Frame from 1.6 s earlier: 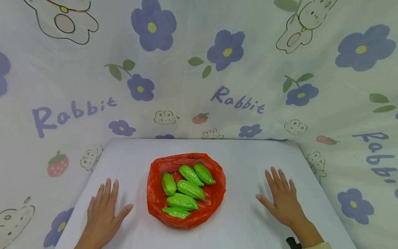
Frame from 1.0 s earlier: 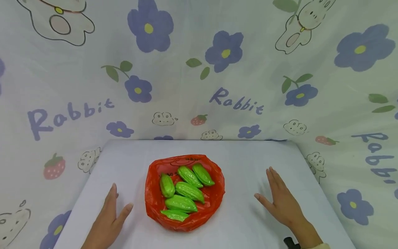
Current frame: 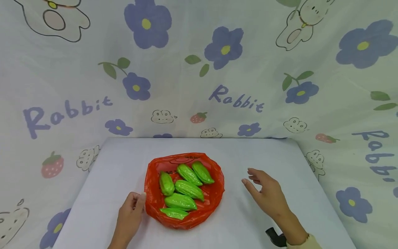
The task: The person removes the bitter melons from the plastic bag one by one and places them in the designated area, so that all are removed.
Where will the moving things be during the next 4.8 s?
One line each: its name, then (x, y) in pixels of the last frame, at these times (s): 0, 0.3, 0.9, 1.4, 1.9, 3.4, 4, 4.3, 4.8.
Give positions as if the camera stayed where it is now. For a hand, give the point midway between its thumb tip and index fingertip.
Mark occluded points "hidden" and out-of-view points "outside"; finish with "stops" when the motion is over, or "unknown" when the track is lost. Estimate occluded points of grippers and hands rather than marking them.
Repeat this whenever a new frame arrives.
left hand: (136, 198) (141, 199) (144, 200) (145, 203) (147, 203) (149, 209) stops
right hand: (239, 177) (229, 176) (203, 176) (196, 179) (195, 180) (197, 180) (196, 178) (196, 175) (206, 180)

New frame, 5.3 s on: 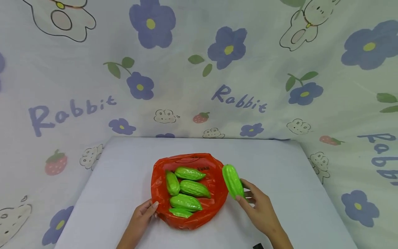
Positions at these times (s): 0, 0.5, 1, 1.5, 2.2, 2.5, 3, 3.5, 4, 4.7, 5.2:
green bitter melon: (233, 182) (256, 183) (264, 186) (265, 188) (263, 192) (263, 192) (260, 193) stops
right hand: (231, 189) (255, 191) (263, 193) (264, 195) (264, 198) (264, 198) (262, 195) (232, 187) (200, 193) (191, 192) (190, 196)

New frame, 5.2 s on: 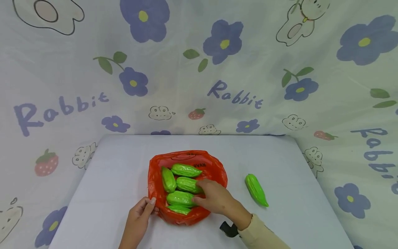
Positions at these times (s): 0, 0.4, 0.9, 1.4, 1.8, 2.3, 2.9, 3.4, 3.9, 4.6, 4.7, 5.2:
green bitter melon: (190, 185) (191, 184) (190, 185) (189, 185) (189, 184) (190, 184) (190, 183) (190, 184) (191, 185) (195, 186) (195, 187) (199, 190)
right hand: (186, 194) (188, 191) (190, 196) (192, 195) (193, 194) (193, 195) (191, 194) (191, 190) (192, 189) (197, 190) (198, 191) (201, 197)

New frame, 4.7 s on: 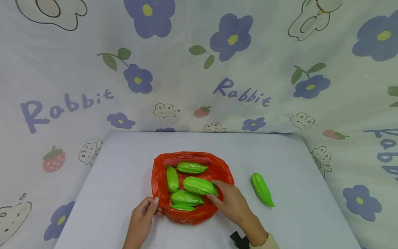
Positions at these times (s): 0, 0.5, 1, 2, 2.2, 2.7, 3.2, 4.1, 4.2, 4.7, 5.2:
green bitter melon: (200, 186) (204, 190) (215, 192) (233, 186) (238, 185) (248, 183) (258, 181) (274, 182) (275, 182) (275, 185) (273, 186)
right hand: (202, 190) (206, 197) (218, 200) (236, 196) (241, 196) (251, 195) (261, 193) (277, 193) (278, 193) (278, 196) (276, 197)

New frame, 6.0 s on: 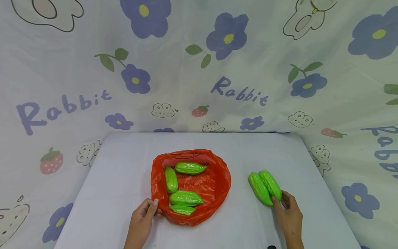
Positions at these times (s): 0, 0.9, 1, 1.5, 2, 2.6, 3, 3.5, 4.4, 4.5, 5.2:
right hand: (275, 196) (274, 196) (274, 196) (275, 195) (280, 191) (255, 176) (217, 176) (196, 176) (191, 174) stops

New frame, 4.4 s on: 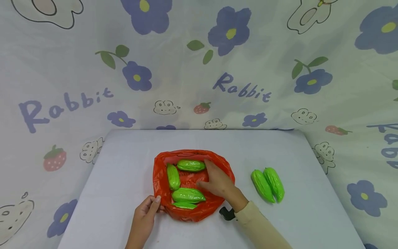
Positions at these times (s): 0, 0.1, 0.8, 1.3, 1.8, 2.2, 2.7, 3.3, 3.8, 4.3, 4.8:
green bitter melon: (191, 165) (191, 165) (191, 165) (191, 166) (191, 166) (191, 167) (191, 166) (192, 166) (196, 168) (206, 173) (219, 174)
right hand: (193, 172) (192, 172) (193, 171) (193, 172) (193, 172) (193, 174) (192, 174) (194, 176) (200, 179) (210, 185) (223, 189)

